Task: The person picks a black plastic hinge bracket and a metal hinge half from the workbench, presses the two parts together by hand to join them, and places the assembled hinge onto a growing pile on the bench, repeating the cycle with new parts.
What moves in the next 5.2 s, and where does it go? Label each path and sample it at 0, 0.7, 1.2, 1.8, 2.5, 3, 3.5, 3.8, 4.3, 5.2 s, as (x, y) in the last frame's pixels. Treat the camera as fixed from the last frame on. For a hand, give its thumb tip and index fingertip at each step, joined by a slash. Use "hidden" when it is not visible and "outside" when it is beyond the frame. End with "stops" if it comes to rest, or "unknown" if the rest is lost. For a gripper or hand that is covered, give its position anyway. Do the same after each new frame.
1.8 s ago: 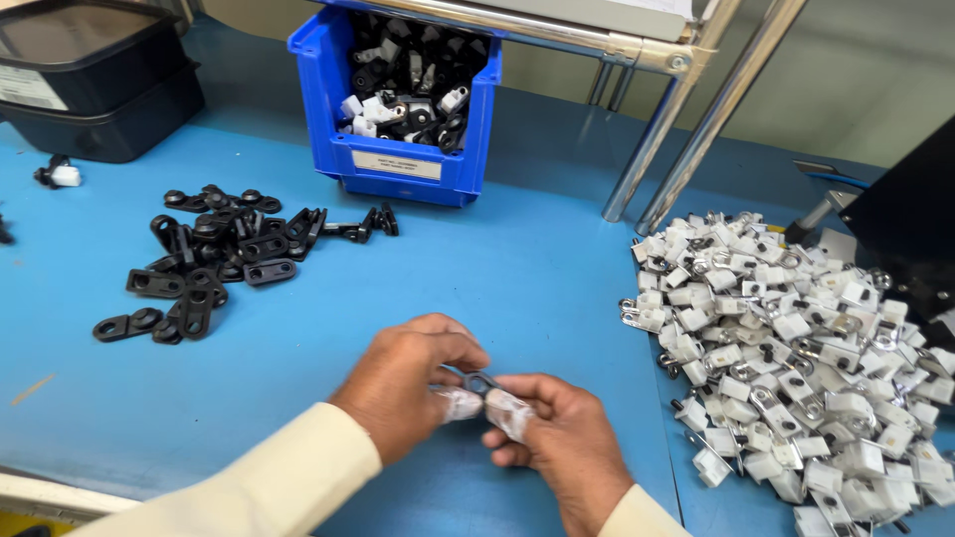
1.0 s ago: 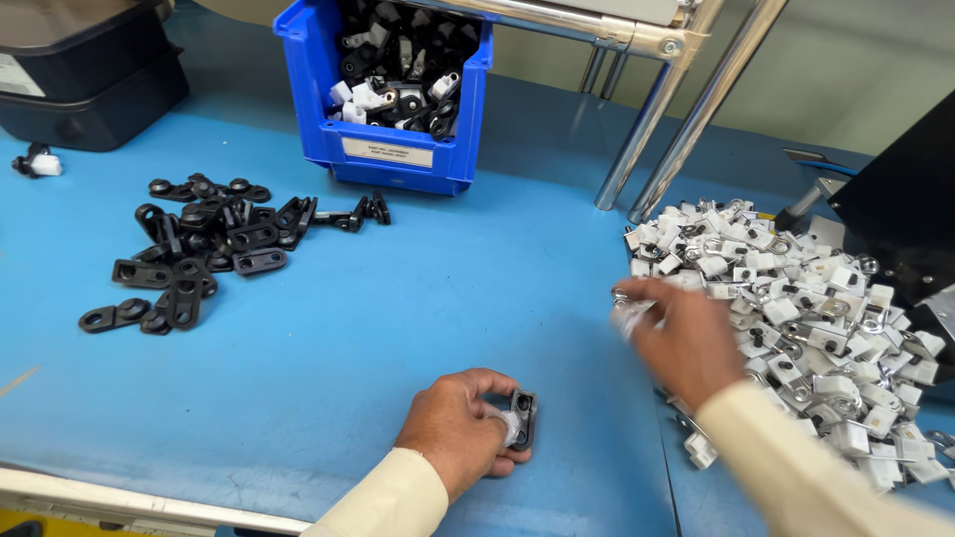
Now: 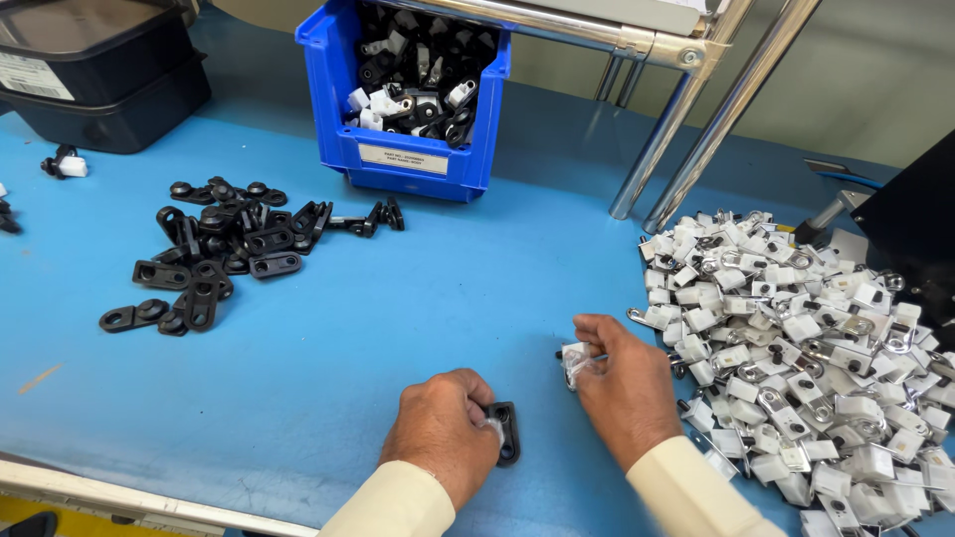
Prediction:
black plastic hinge bracket: (504, 433) (507, 425) (518, 425) (537, 443) (551, 442) (560, 442) (564, 438) (550, 411) (555, 426) (535, 393)
metal hinge half with white block: (575, 359) (564, 360) (568, 369) (551, 422) (548, 412) (566, 414) (569, 412) (572, 415) (580, 418) (562, 390)
left hand: (483, 430)/(486, 405) (489, 416)/(484, 404) (495, 413)/(490, 419) (514, 426)/(506, 440) (518, 426)/(513, 416) (527, 429)/(535, 409) (536, 428)/(525, 430) (535, 428)/(529, 418) (547, 437)/(540, 421) (528, 422)/(525, 413)
right hand: (580, 364)/(578, 326) (565, 369)/(571, 332) (571, 385)/(572, 346) (547, 426)/(557, 392) (542, 420)/(543, 390) (580, 420)/(558, 392) (571, 415)/(559, 388) (566, 419)/(562, 393) (579, 410)/(562, 400) (556, 378)/(550, 383)

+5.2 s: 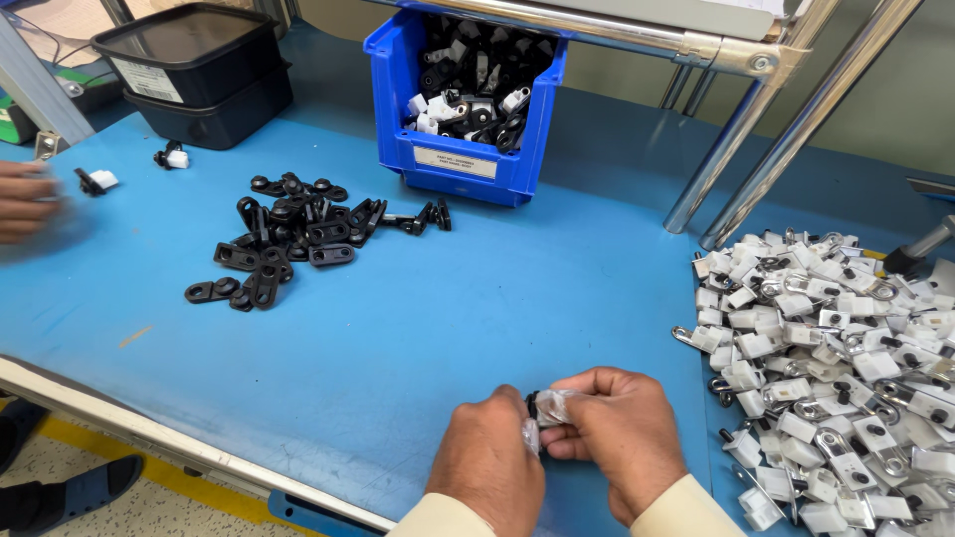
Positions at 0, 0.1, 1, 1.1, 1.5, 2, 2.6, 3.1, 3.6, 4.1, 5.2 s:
black plastic hinge bracket: (533, 407) (530, 411) (554, 399) (549, 402) (532, 422) (516, 412) (526, 373) (534, 405) (520, 377) (538, 347) (564, 339)
metal hinge half with white block: (549, 407) (543, 406) (539, 400) (537, 403) (526, 410) (525, 420) (520, 370) (541, 404) (526, 379) (555, 352) (558, 337)
left hand: (521, 436)/(519, 426) (532, 440)/(518, 427) (536, 421)/(543, 380) (525, 425)/(540, 386) (513, 433)/(526, 387) (495, 446)/(513, 394) (493, 401)/(503, 354) (514, 435)/(539, 375) (513, 402)/(519, 357) (544, 355)/(538, 335) (554, 325)/(546, 334)
right hand: (558, 394)/(552, 399) (554, 390)/(548, 396) (556, 411)/(557, 420) (557, 414)/(551, 422) (549, 408)/(534, 424) (548, 415)/(529, 428) (612, 399)/(595, 411) (560, 431)/(547, 427) (568, 392)/(548, 401) (592, 348)/(574, 348) (592, 336)/(565, 355)

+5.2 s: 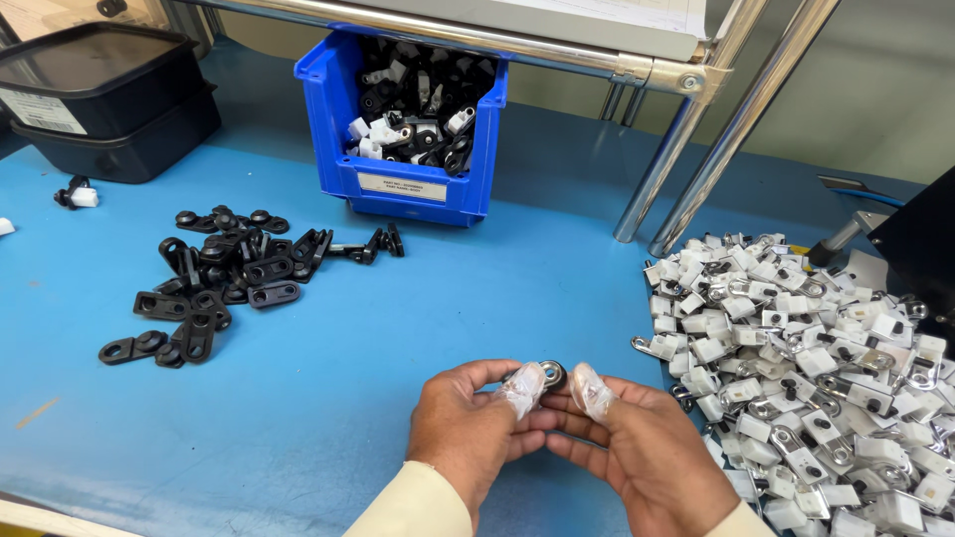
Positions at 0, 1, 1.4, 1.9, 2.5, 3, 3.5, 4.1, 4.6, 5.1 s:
black plastic hinge bracket: (549, 377) (541, 400) (542, 415) (543, 433) (551, 438) (567, 445) (563, 433) (575, 459) (593, 492) (601, 529)
metal hinge half with white block: (543, 376) (540, 411) (537, 426) (543, 447) (551, 449) (567, 461) (569, 446) (572, 456) (587, 486) (595, 525)
left hand: (539, 367)/(530, 374) (536, 425)/(536, 380) (536, 446)/(542, 393) (526, 460)/(540, 423) (543, 461)/(555, 433) (546, 467)/(564, 435) (554, 459)/(557, 443) (568, 439)/(553, 455) (569, 494)/(555, 486) (580, 503)/(563, 522)
right hand: (577, 372)/(550, 392) (582, 415)/(568, 400) (588, 450)/(567, 428) (577, 450)/(561, 450) (591, 450)/(570, 444) (601, 429)/(580, 457) (612, 448)/(590, 435) (610, 456)/(590, 456) (614, 471)/(600, 480) (662, 495)/(625, 511)

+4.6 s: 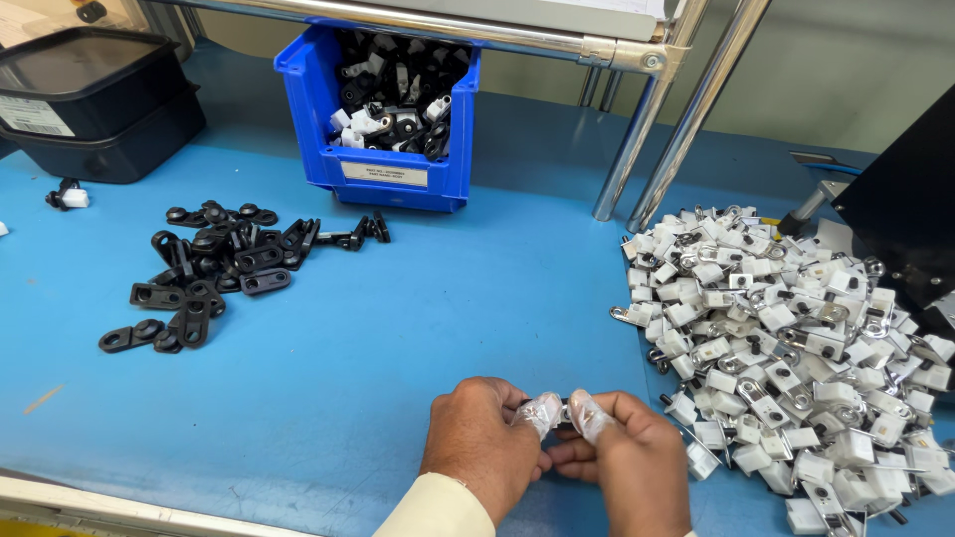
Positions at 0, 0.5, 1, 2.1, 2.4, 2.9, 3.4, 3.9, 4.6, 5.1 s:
black plastic hinge bracket: (561, 416) (564, 438) (572, 455) (532, 435) (543, 431) (471, 438) hidden hidden hidden hidden
metal hinge half with white block: (557, 412) (559, 435) (567, 451) (528, 431) (538, 434) (462, 448) hidden hidden hidden hidden
black plastic hinge bracket: (194, 322) (194, 322) (194, 322) (194, 322) (194, 322) (194, 322) (194, 322) (188, 321) (411, 368) (500, 395)
metal hinge half with white block: (634, 315) (634, 315) (634, 315) (634, 315) (634, 315) (634, 315) (634, 315) (634, 315) (631, 312) (596, 335)
left hand: (538, 413)/(527, 411) (545, 416)/(533, 438) (549, 439)/(536, 460) (517, 428)/(524, 444) (523, 452)/(530, 447) (429, 454)/(449, 440) outside (183, 325)/(174, 290) (380, 349)/(407, 327) (493, 370)/(490, 355)
right hand: (581, 401)/(570, 410) (623, 417)/(593, 437) (601, 432)/(584, 457) (580, 432)/(570, 448) (565, 455)/(552, 455) (553, 448)/(541, 439) (552, 448)/(540, 438) (543, 457)/(530, 447) (647, 322)/(629, 284) (603, 323)/(592, 307)

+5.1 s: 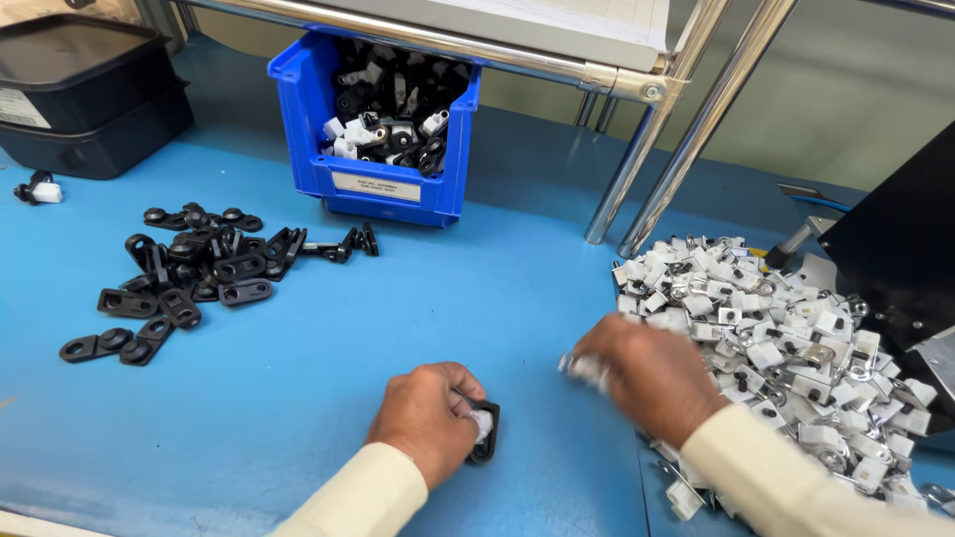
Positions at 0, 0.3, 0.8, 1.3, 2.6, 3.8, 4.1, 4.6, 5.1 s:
black plastic hinge bracket: (483, 431) (469, 422) (441, 429) (478, 440) hidden (551, 412) (554, 414) (542, 426) (550, 425)
metal hinge half with white block: (582, 367) (573, 385) (562, 389) (552, 388) (519, 417) (536, 405) stops
left hand: (479, 420)/(476, 403) (468, 415)/(462, 400) (446, 424)/(441, 409) (469, 409)/(465, 423) (495, 423)/(492, 415) (518, 413)/(506, 424) stops
right hand: (592, 372)/(582, 354) (583, 393)/(565, 359) (554, 397)/(564, 359) (557, 408)/(557, 371) (527, 427)/(521, 395) (546, 408)/(539, 388) (546, 409)/(542, 382) (551, 408)/(534, 388) (540, 404)/(537, 385)

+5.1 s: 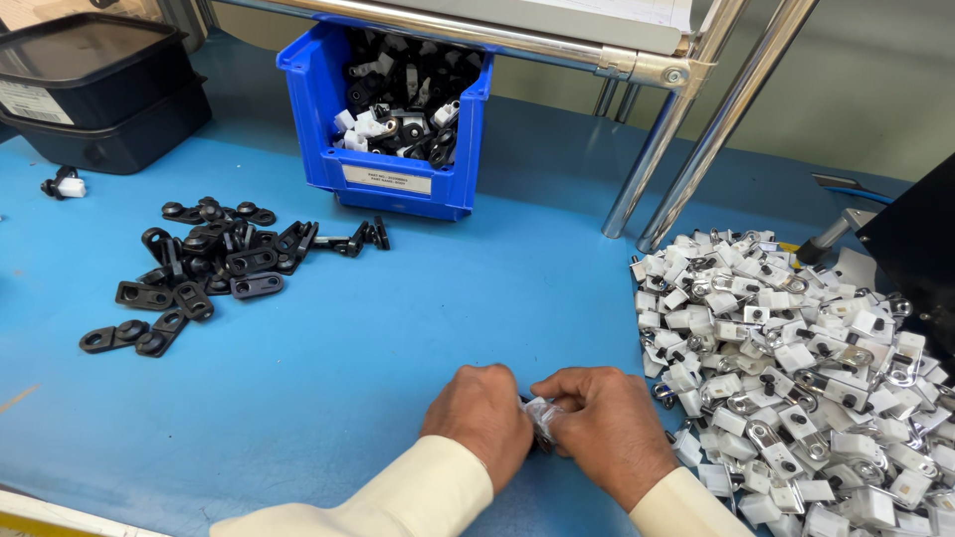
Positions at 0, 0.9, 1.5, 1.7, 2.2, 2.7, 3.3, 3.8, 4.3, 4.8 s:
black plastic hinge bracket: (539, 437) (513, 411) (493, 403) (496, 407) (501, 432) (477, 421) (506, 436) (518, 438) (514, 439) (503, 444)
metal hinge half with white block: (537, 410) (529, 408) (505, 399) (506, 405) (512, 429) (487, 416) (511, 433) (525, 437) (524, 440) (512, 441)
left hand: (513, 416)/(502, 422) (503, 443)/(505, 436) (505, 423)/(492, 422) (508, 426)/(502, 425) (494, 466)/(509, 409) (483, 446)/(481, 401) (511, 467)/(507, 423) (517, 479)/(512, 423) (523, 469)/(511, 426) (512, 471)/(496, 429)
right hand: (541, 409)/(539, 388) (547, 396)/(541, 402) (548, 381)/(543, 389) (551, 398)/(539, 419) (538, 429)/(525, 437) (541, 440)/(520, 445) (551, 472)/(536, 444) (557, 465)/(541, 457) (557, 450)/(544, 464) (555, 469)/(539, 462)

